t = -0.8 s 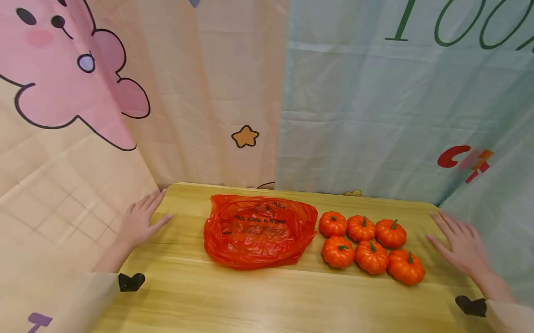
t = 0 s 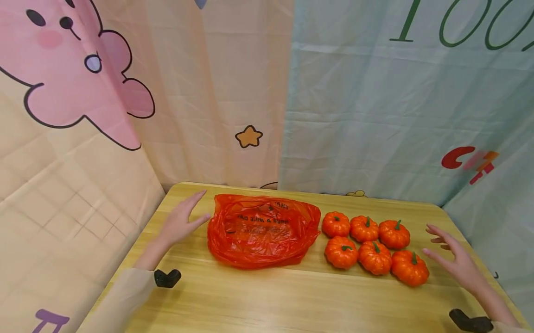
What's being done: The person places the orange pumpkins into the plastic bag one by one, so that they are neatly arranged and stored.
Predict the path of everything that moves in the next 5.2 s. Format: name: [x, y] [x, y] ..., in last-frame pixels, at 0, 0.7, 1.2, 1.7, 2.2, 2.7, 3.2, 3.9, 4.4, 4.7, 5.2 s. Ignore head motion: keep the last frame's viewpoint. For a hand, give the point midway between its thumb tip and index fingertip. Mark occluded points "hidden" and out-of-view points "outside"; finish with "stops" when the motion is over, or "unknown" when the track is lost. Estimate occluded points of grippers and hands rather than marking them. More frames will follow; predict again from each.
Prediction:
small orange pumpkin: [410, 268] [410, 268] [410, 268] [409, 267] [409, 267] [411, 264] [416, 256] [402, 238] [370, 226] [343, 220] [307, 216]
left hand: [205, 204] [222, 209] [223, 214] [223, 218] [222, 219] unknown
right hand: [427, 237] [417, 252] [412, 257] [406, 261] [405, 262] [407, 261] [412, 251] [397, 235] [365, 222] [338, 215] [300, 214]

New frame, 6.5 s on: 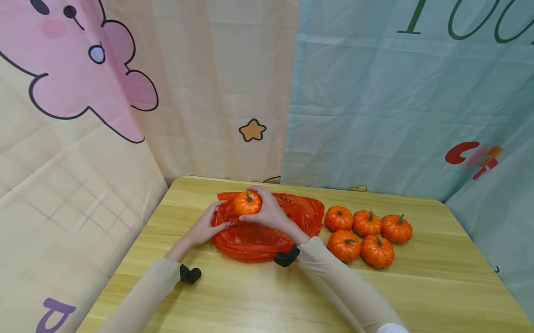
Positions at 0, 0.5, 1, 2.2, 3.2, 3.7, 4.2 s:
small orange pumpkin: [247, 204] [239, 203] [236, 206] [238, 210] stops
right hand: [241, 204] [232, 203] [230, 206] [232, 211] [249, 202] [274, 203] [311, 204]

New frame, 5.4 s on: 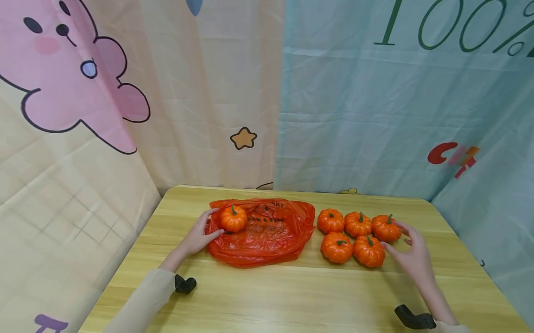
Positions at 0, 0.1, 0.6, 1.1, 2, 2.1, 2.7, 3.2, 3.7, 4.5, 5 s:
small orange pumpkin: [386, 228] [386, 228] [386, 228] [386, 227] [386, 228] [387, 228] [389, 230] [394, 230] [392, 226] [358, 223] [323, 220]
right hand: [388, 233] [393, 234] [398, 234] [392, 230] [390, 229] [390, 229] [393, 231] [399, 232] [396, 227] [360, 224] [324, 222]

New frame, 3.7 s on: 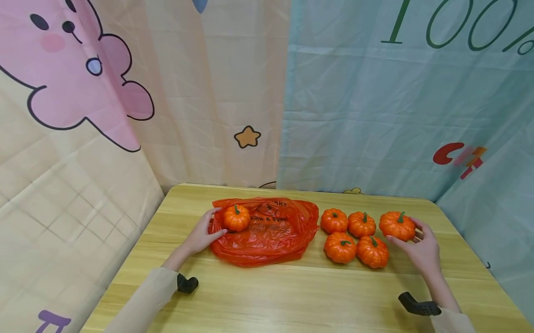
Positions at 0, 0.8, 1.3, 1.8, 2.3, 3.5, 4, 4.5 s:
small orange pumpkin: [397, 227] [363, 223] [327, 219] [296, 217] [273, 212] [262, 211] [262, 214] [261, 217]
right hand: [401, 228] [365, 224] [327, 222] [296, 220] [272, 214] [261, 210] [262, 215] [260, 216]

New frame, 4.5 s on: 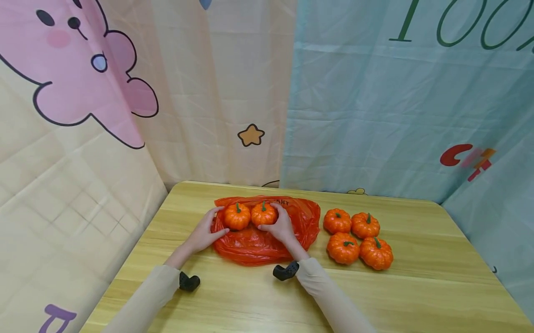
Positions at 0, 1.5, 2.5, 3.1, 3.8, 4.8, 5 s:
right hand: [262, 215] [281, 212] [332, 221] [368, 232] [382, 245] [376, 250] [376, 250]

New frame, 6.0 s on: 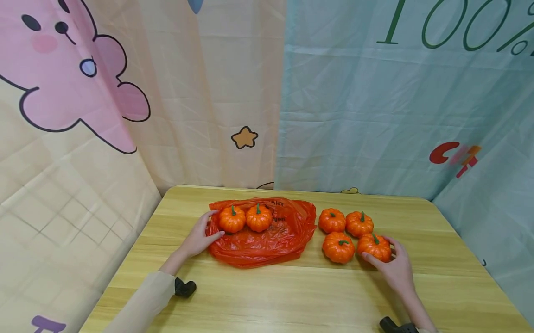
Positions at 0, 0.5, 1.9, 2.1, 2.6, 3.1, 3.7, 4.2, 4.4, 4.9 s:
small orange pumpkin: [374, 249] [375, 241] [316, 212] [304, 210] [289, 210] [286, 207] [286, 212] [285, 215] stops
right hand: [374, 246] [374, 238] [314, 211] [303, 209] [287, 207] [283, 206] [283, 210] [282, 214] stops

